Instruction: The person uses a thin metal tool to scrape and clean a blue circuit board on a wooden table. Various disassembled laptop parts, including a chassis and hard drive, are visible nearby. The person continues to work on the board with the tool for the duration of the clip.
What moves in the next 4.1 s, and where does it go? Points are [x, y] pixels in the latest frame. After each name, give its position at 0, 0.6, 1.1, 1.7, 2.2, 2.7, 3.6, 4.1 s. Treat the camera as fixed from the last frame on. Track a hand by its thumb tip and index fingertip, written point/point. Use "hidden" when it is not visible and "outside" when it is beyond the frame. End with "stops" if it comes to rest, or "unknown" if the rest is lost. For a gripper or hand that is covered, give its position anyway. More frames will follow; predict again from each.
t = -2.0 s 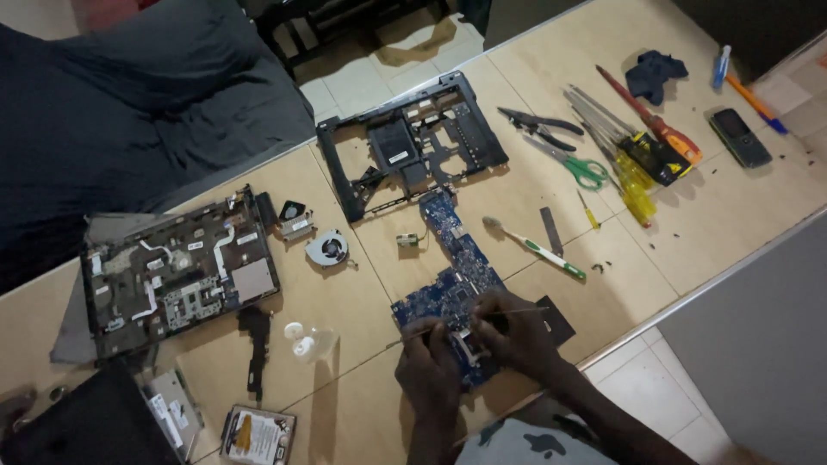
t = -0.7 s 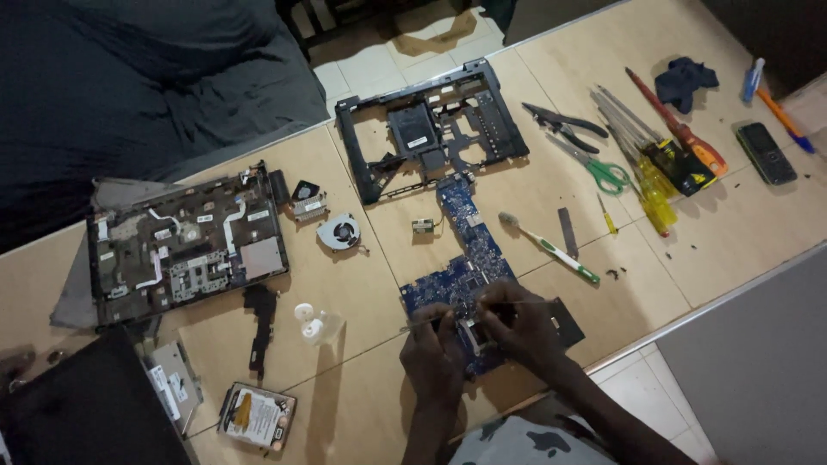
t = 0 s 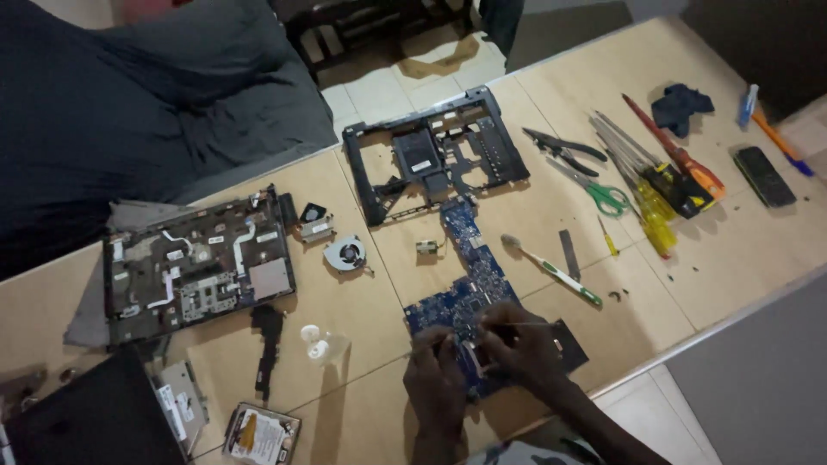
thin metal scraping tool: [519, 324] [518, 317] [505, 288] [508, 289] [507, 291] [508, 291] [520, 316] [519, 325]
right hand: [479, 327]/[483, 325] [478, 324]/[479, 323] [472, 311]/[479, 313] [471, 312]/[478, 315] [471, 313]/[478, 314] [471, 314]/[480, 318] [480, 328]/[487, 323] [479, 332]/[482, 325]

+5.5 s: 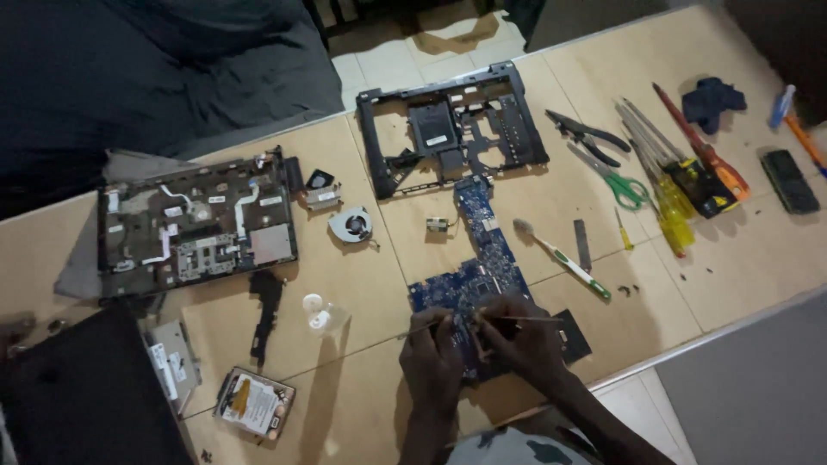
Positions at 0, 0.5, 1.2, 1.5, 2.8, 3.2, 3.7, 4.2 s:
thin metal tool: [421, 329] [418, 328] [421, 327] [419, 328] [421, 327] [411, 313] [412, 313] [409, 295]
thin metal scraping tool: [522, 319] [518, 315] [522, 306] [518, 311] [520, 318] [501, 295] [501, 289] [510, 295]
left hand: [445, 319]/[443, 315] [442, 318]/[442, 315] [442, 317]/[442, 314] [442, 318]/[442, 313] [442, 318]/[442, 314] [455, 318]/[457, 319] [456, 315]/[462, 317] [425, 329]/[412, 297]
right hand: [479, 324]/[483, 312] [475, 316]/[483, 312] [478, 309]/[481, 307] [479, 313]/[485, 309] [479, 316]/[488, 317] [492, 321]/[494, 324] [509, 317]/[501, 315] [526, 291]/[517, 300]

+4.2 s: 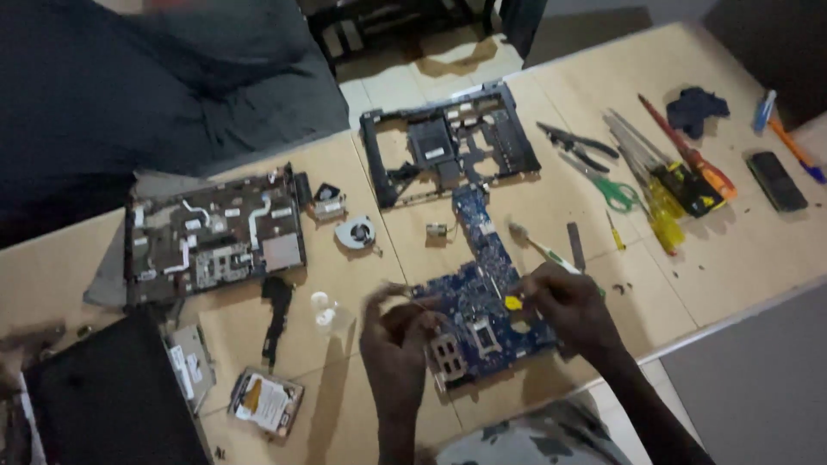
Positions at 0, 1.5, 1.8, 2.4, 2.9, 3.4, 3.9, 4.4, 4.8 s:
thin metal tool: [411, 292] [418, 319] stops
thin metal scraping tool: [507, 292] [514, 317] stops
left hand: [427, 324]/[413, 294] [424, 320]/[427, 313] [427, 322]/[433, 313] stops
right hand: [521, 287]/[514, 297] [479, 319]/[483, 315] stops

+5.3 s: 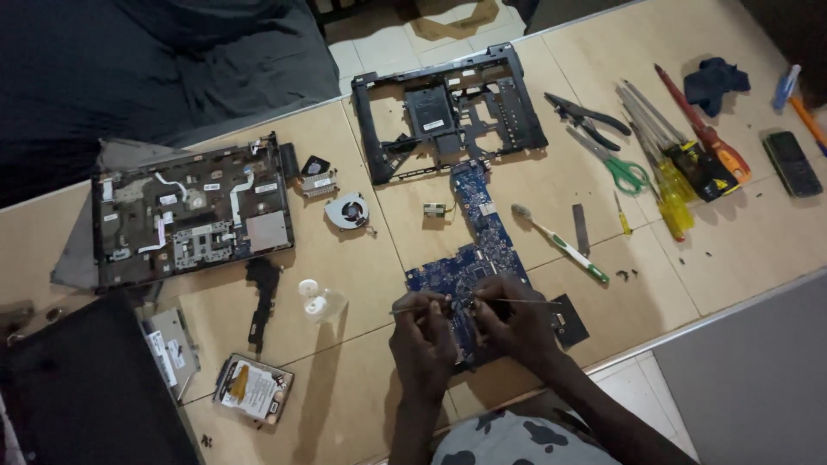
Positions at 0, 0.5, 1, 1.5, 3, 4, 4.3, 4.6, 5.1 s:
right hand: [478, 302]/[482, 297] [477, 303]/[480, 297] [478, 303]/[481, 297] [483, 301]/[483, 295] [485, 298]/[492, 297] stops

